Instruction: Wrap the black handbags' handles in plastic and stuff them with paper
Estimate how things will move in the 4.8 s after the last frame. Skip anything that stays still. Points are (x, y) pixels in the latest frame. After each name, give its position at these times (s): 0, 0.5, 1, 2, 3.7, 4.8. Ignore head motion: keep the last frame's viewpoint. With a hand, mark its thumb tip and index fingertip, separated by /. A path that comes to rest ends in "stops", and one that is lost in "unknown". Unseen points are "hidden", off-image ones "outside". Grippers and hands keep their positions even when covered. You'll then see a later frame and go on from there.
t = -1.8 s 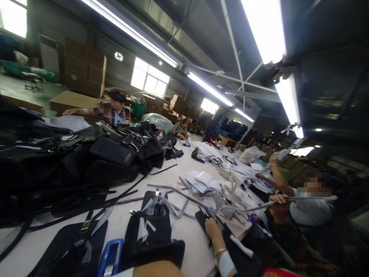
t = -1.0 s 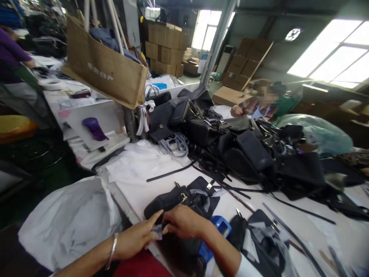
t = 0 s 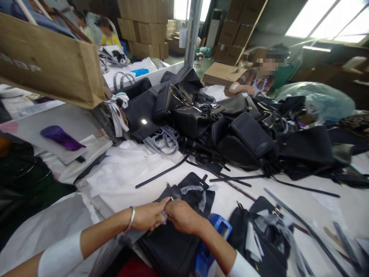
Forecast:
black handbag with gold zipper: (173, 239) (173, 229) (175, 229) (175, 229) (184, 224) hidden
plastic-wrapped bag strap: (165, 214) (173, 198) (174, 197) (168, 200) (178, 200) hidden
left hand: (172, 219)/(175, 196) (180, 201)/(184, 196) (188, 200)/(191, 193) (193, 181)/(188, 176) (193, 192)/(189, 201) unknown
right hand: (176, 216)/(174, 216) (186, 200)/(185, 199) (189, 198)/(187, 197) (186, 201)/(185, 190) (201, 197)/(197, 190) outside

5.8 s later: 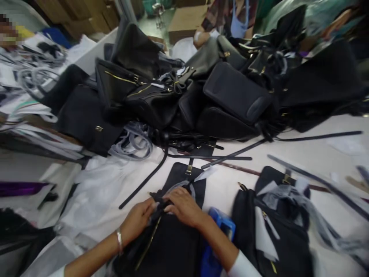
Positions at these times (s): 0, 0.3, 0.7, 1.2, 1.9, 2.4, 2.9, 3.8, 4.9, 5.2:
black handbag with gold zipper: (167, 245) (167, 242) (166, 242) (164, 243) (159, 246) (159, 249) (158, 248) (161, 246) (163, 241) (162, 242)
plastic-wrapped bag strap: (159, 209) (158, 208) (161, 204) (164, 201) (157, 215) (155, 218) (152, 218) (157, 208) (159, 204) (161, 205)
left hand: (162, 203)/(161, 214) (164, 201)/(164, 211) (167, 200)/(167, 209) (168, 202)/(168, 208) (172, 197)/(167, 205) (170, 198)/(167, 206) (168, 199)/(165, 204) (165, 214)/(163, 204) (164, 203)/(163, 217) (164, 203)/(162, 216)
right hand: (166, 209)/(164, 199) (171, 205)/(170, 206) (172, 205)/(171, 199) (174, 204)/(173, 206) (163, 220)/(164, 216) (165, 219)/(163, 219) (159, 224)/(159, 224) (175, 208)/(173, 212) (180, 195)/(175, 194) (176, 200)/(172, 202)

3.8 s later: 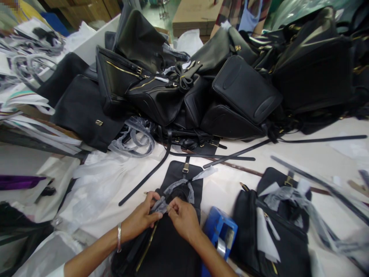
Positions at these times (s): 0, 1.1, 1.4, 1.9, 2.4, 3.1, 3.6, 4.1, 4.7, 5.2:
black handbag with gold zipper: (164, 245) (166, 240) (166, 241) (166, 242) (168, 241) (167, 242) (169, 239) stops
plastic-wrapped bag strap: (160, 206) (162, 202) (164, 203) (171, 200) (179, 195) (180, 189) (178, 200) (168, 201) (171, 200) (176, 200)
left hand: (169, 213)/(167, 202) (167, 201)/(166, 215) (167, 201)/(165, 214) (176, 200)/(172, 212) (184, 198)/(181, 205) (188, 199)/(190, 197) (176, 197)/(178, 192) (167, 195)/(171, 194) (174, 192)/(175, 194) (178, 192)/(179, 193)
right hand: (178, 207)/(176, 210) (183, 193)/(179, 193) (180, 199)/(175, 200) (184, 200)/(184, 201) (193, 199)/(190, 200) (197, 198)/(192, 195) (198, 197)/(194, 197) (179, 193)/(179, 192) (179, 193)/(178, 193) (188, 192)/(184, 192)

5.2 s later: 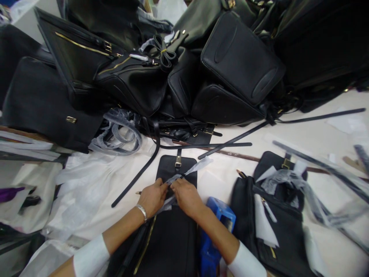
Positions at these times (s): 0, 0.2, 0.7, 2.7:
black handbag with gold zipper: (164, 240) (163, 241) (162, 241) (156, 237)
plastic-wrapped bag strap: (169, 199) (170, 197) (172, 194) (134, 161)
left hand: (171, 189)/(172, 190) (173, 190)/(173, 192) (173, 192)/(176, 190) (58, 191)/(84, 180)
right hand: (181, 189)/(177, 189) (184, 193)/(180, 194) (188, 195)/(185, 195) (177, 193)/(175, 188)

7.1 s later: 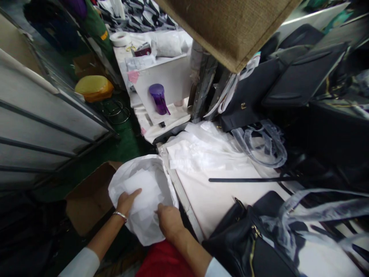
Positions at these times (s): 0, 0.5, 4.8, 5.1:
stack of white wrapping sheets: (144, 194) (149, 196) outside hidden
left hand: (148, 189)/(145, 190) (156, 188)/(155, 190) outside outside

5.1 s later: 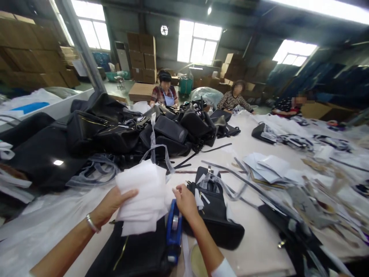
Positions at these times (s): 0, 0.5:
stack of white wrapping sheets: (142, 197) (170, 176)
left hand: (144, 190)/(147, 180) (173, 172)/(174, 169)
right hand: (180, 190)/(179, 189) (187, 200)/(185, 200)

